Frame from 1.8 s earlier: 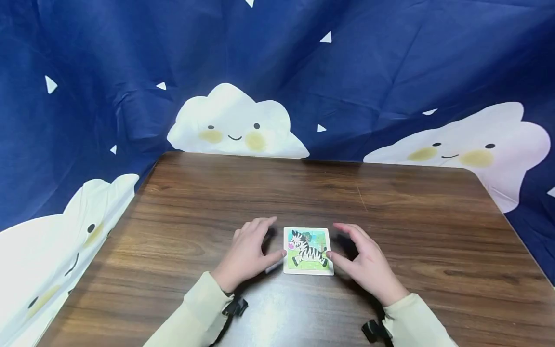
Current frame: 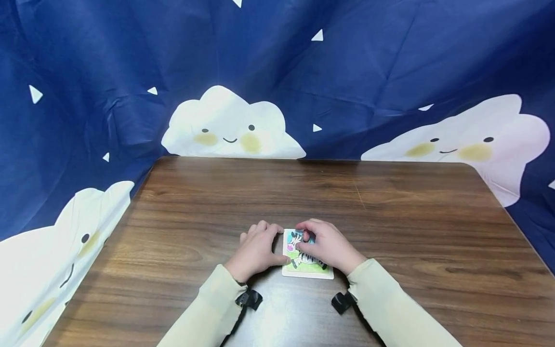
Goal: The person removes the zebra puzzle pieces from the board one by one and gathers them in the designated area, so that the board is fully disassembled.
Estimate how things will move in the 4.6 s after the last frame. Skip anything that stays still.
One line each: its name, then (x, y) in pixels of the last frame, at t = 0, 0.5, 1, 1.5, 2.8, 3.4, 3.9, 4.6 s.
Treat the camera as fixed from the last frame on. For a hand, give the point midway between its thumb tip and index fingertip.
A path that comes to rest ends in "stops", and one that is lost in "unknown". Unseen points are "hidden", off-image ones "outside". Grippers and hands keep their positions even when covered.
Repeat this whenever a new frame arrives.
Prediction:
blue corner puzzle piece with zebra ears: (296, 238) (294, 237) (294, 237) (294, 238) (306, 234) (331, 224) (342, 218) (356, 208)
right hand: (302, 237) (301, 238) (303, 235) (305, 234) (317, 230) (342, 220) (354, 213) (367, 204)

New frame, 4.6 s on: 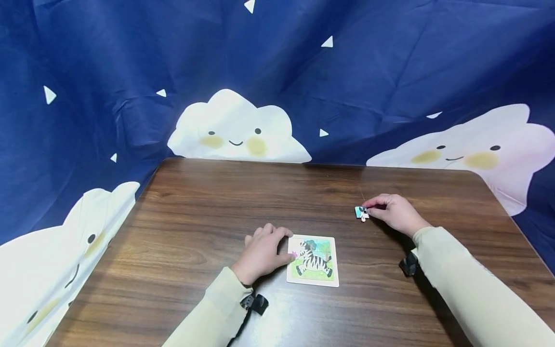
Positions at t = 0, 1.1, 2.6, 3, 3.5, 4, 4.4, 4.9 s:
right hand: (372, 209) (378, 203) (368, 203) (344, 214) (325, 233) (320, 244) stops

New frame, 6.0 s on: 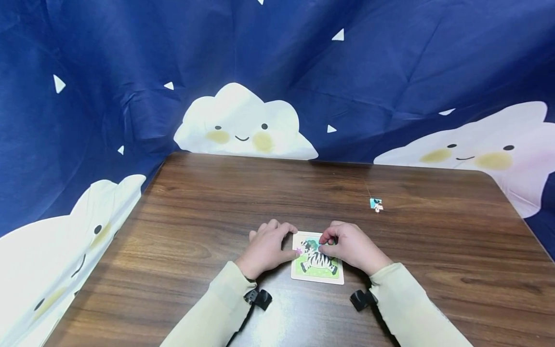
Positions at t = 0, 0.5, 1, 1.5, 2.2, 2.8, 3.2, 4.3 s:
teal edge puzzle piece with zebra mane: (314, 244) (311, 246) (322, 235) (340, 228) (373, 216) (394, 210) (405, 209) (407, 208)
right hand: (327, 248) (326, 246) (338, 235) (355, 228) (387, 217) (408, 211) (419, 210) (421, 207)

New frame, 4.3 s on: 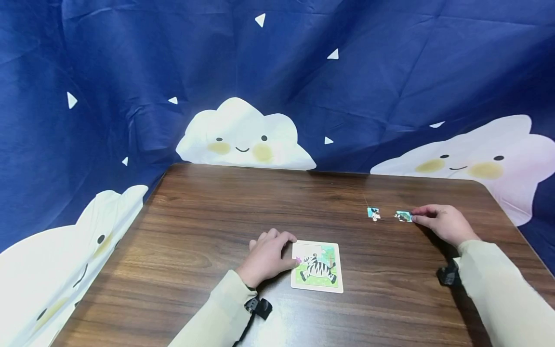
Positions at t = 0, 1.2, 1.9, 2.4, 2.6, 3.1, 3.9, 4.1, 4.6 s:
green corner puzzle piece with tree: (328, 254) (328, 254) (328, 254) (328, 254) (328, 252) (328, 251) (332, 248) (337, 248) (362, 242)
right hand: (417, 215) (382, 222) (344, 240) (337, 253) (336, 253) (337, 252) (342, 248) (348, 246) (371, 242)

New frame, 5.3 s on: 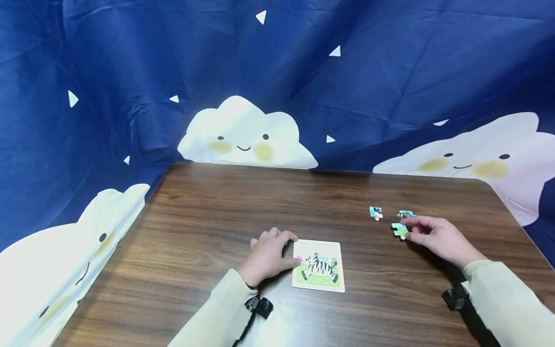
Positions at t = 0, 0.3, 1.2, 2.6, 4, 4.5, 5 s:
green corner puzzle piece with tree: (400, 230) (411, 226) (432, 218) stops
right hand: (409, 229) (419, 225) (441, 216) (437, 213) (338, 237) (320, 250) (316, 256)

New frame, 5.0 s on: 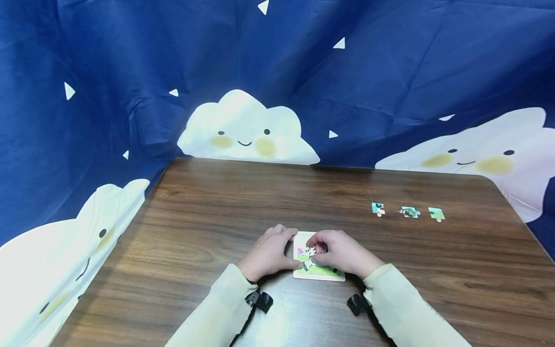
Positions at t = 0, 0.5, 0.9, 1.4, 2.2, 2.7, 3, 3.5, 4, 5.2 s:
puzzle piece with pink zebra snout: (306, 253) (306, 252) (305, 253) (307, 250) (330, 246) (347, 242) (358, 240) (376, 237) (385, 235) (380, 232)
right hand: (318, 253) (317, 254) (318, 252) (319, 250) (339, 245) (358, 241) (370, 238) (387, 235) (396, 234) (379, 231)

